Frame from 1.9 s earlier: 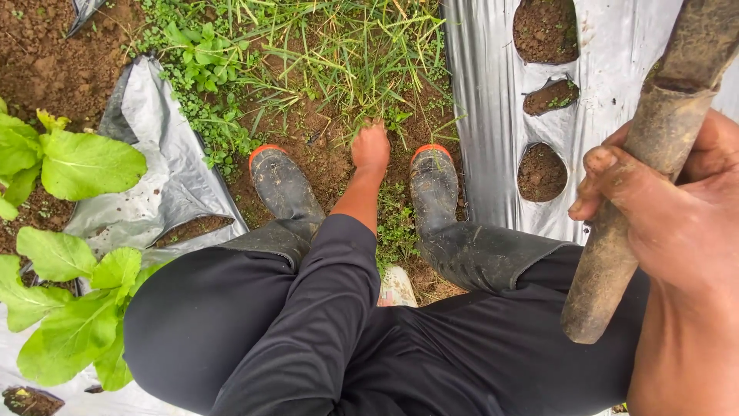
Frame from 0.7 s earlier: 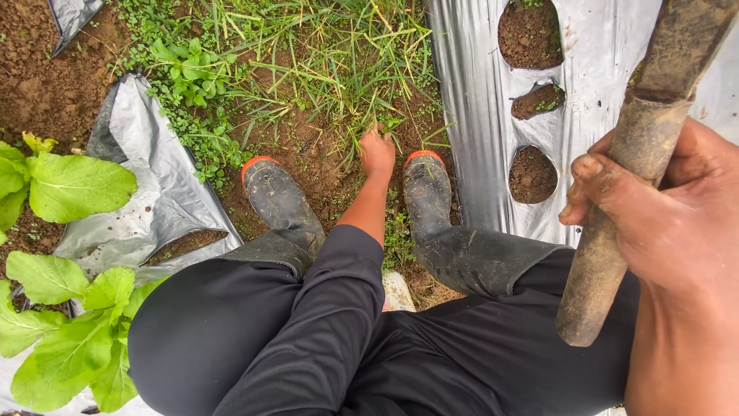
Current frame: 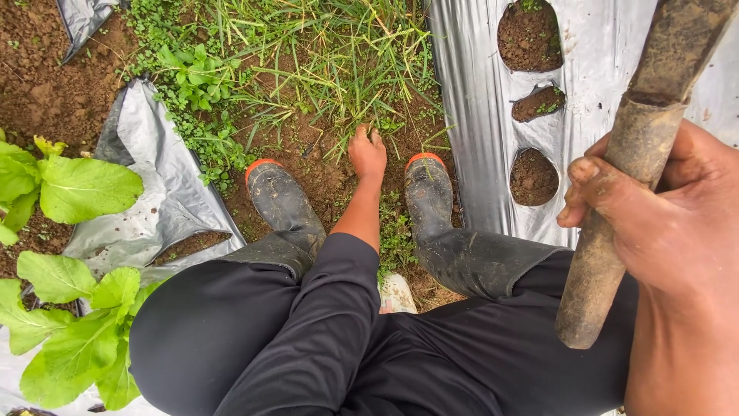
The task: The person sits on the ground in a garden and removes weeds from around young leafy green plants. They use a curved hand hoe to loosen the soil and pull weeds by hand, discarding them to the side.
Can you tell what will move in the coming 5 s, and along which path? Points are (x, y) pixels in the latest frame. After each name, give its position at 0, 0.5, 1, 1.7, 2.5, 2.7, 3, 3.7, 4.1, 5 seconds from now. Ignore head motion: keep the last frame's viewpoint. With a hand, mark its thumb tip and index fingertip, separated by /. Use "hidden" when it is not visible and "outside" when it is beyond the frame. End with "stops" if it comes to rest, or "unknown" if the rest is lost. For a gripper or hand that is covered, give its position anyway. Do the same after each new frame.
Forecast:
curved hand hoe with wooden handle: (645, 129) (637, 133) (645, 134) (644, 130) (646, 129) (639, 137) (612, 141) (632, 145) (632, 138) (618, 132)
small tuft of green weeds: hidden hidden hidden hidden (368, 152) (366, 179) hidden hidden hidden hidden
left hand: (372, 135)/(369, 127) (375, 137)/(373, 133) (375, 139)/(375, 116) (375, 139)/(389, 116) (361, 160)/(367, 154) (362, 181)/(367, 184) (386, 237)/(384, 230) (378, 160)/(381, 150) (350, 143)/(364, 120) (365, 131)/(363, 123)
right hand: (579, 163)/(599, 153) (585, 183)/(596, 162) (581, 175)/(601, 163) (583, 174)/(601, 163) (583, 171)/(602, 167) (586, 180)/(598, 168) (556, 179)/(573, 177) (574, 193)/(591, 183) (572, 184)/(592, 176) (556, 183)/(579, 170)

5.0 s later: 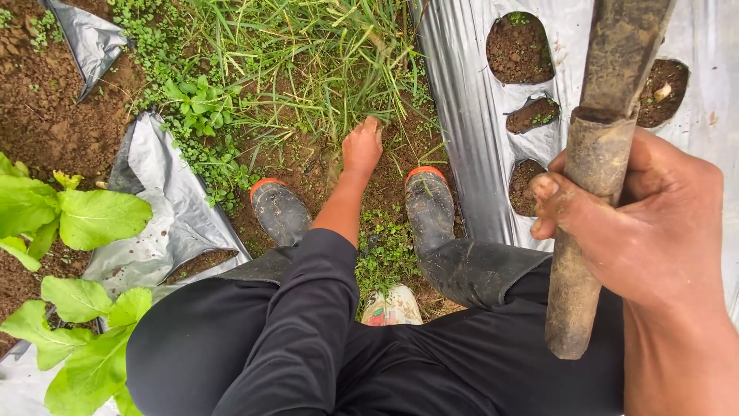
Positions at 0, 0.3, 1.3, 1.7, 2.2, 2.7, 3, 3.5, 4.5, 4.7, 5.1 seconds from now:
curved hand hoe with wooden handle: (602, 133) (607, 139) (598, 137) (600, 135) (609, 138) (613, 137) stops
left hand: (374, 131)/(373, 123) (372, 131)/(371, 111) (373, 137)/(366, 121) (369, 136)/(368, 128) (376, 127)/(375, 120) (376, 129)/(378, 113) (389, 132)/(396, 121) (365, 102)/(375, 102) (368, 118)/(373, 108) (366, 118)/(371, 113) (378, 115)/(370, 94)
right hand: (539, 186)/(562, 172) (544, 190)/(566, 176) (542, 190)/(562, 175) (544, 183)/(562, 168) (549, 188)/(571, 172) (553, 189)/(575, 174) (553, 187)/(573, 172) (554, 190)/(577, 172) (552, 184)/(573, 168) (552, 186)/(574, 170) (557, 188)/(577, 173)

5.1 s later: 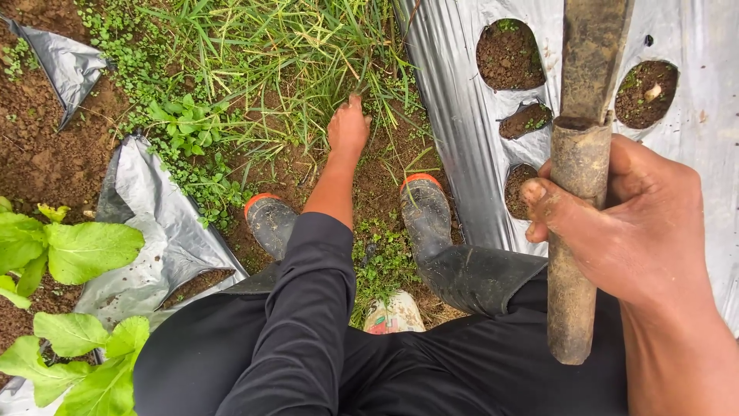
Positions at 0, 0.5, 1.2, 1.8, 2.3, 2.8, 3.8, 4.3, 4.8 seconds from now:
left hand: (364, 119)/(355, 99) (358, 116)/(358, 99) (367, 109)/(374, 104) (359, 113)/(352, 99) (356, 117)/(364, 112) (377, 131)/(369, 117) (374, 119)/(366, 113) (369, 117)/(373, 108) (371, 108)/(368, 98)

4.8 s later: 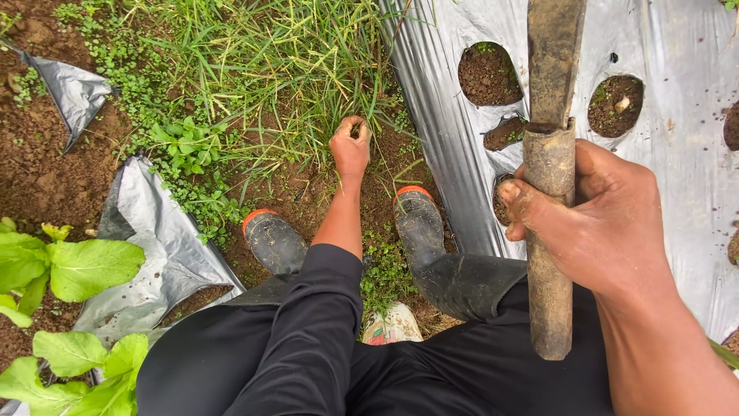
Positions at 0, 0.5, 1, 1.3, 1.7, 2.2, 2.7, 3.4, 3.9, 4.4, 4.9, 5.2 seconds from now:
curved hand hoe with wooden handle: (550, 140) (546, 156) (575, 202) (575, 210) (566, 204) (564, 195) (570, 183) (597, 184) (593, 181) (602, 152) (600, 126) (592, 123)
small handful of muddy weeds: (356, 131) (361, 151) hidden hidden hidden hidden hidden hidden hidden hidden hidden hidden
left hand: (365, 128)/(362, 120) (369, 149)/(369, 142) (353, 264)/(356, 248) (346, 303)/(346, 294) (368, 312)/(360, 302) (380, 293)/(381, 288) (388, 297)/(389, 288) (384, 287)/(390, 273) (391, 270)/(397, 259) (428, 166)/(434, 161) (382, 124)/(385, 107) (385, 122)/(385, 100)
right hand: (505, 193)/(521, 178) (502, 194)/(518, 187) (532, 195)/(552, 206) (535, 198)/(550, 205) (529, 196)/(541, 204) (524, 197)/(539, 206) (524, 205)/(542, 214) (550, 223)/(562, 227) (550, 220)/(560, 224) (550, 204)/(561, 198) (551, 178)/(558, 171) (541, 172)/(549, 165)

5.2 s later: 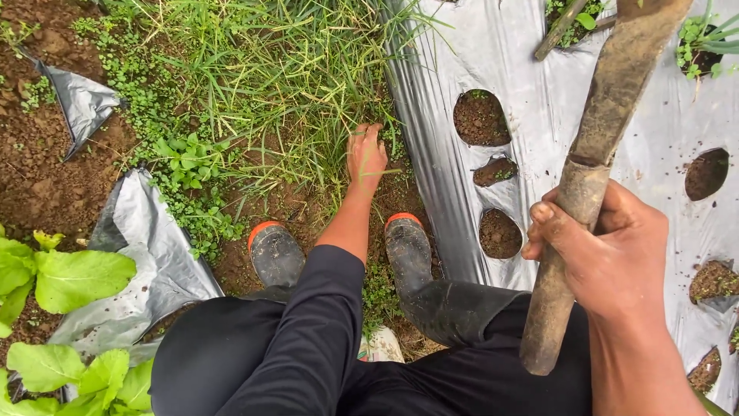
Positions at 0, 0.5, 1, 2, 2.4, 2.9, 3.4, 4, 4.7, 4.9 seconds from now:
left hand: (377, 146)/(379, 125) (381, 145)/(384, 118) (374, 133)/(381, 124) (377, 140)/(385, 120) (375, 140)/(379, 122) (376, 142)/(380, 128) (378, 141)/(385, 126) (389, 140)/(383, 122) (391, 137)/(393, 123) (405, 132)/(392, 113)

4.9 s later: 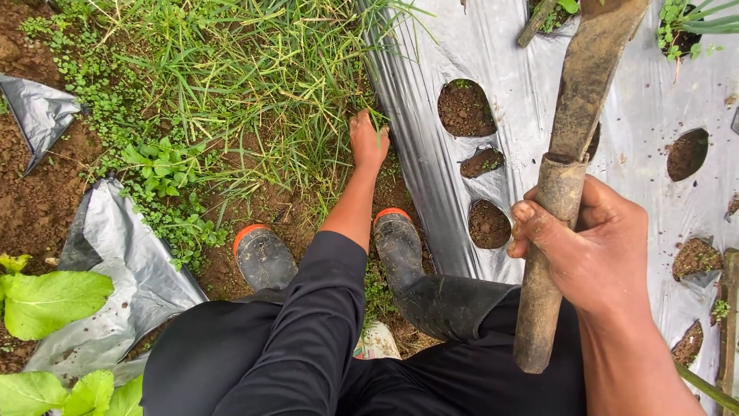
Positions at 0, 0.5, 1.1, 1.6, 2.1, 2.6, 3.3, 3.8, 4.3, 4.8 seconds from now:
curved hand hoe with wooden handle: (563, 168) (569, 169) (562, 169) (560, 171) (558, 169) (557, 166) (553, 162) (548, 155) (552, 160) (553, 162)
left hand: (381, 130)/(367, 111) (367, 138)/(373, 122) (383, 152)/(368, 130) (368, 153)/(373, 132) (372, 152)/(373, 135) (365, 153)/(369, 137) (373, 160)/(374, 148) (383, 174)/(379, 155) (376, 170)/(379, 158) (387, 171)/(383, 158)
right hand: (519, 213)/(530, 206) (523, 214)/(535, 208) (516, 215)/(527, 210) (515, 216)/(527, 211) (514, 216)/(527, 209) (516, 213)/(526, 203) (511, 209)/(523, 202) (506, 204)/(518, 195) (508, 210)/(522, 198) (511, 211)/(523, 200)

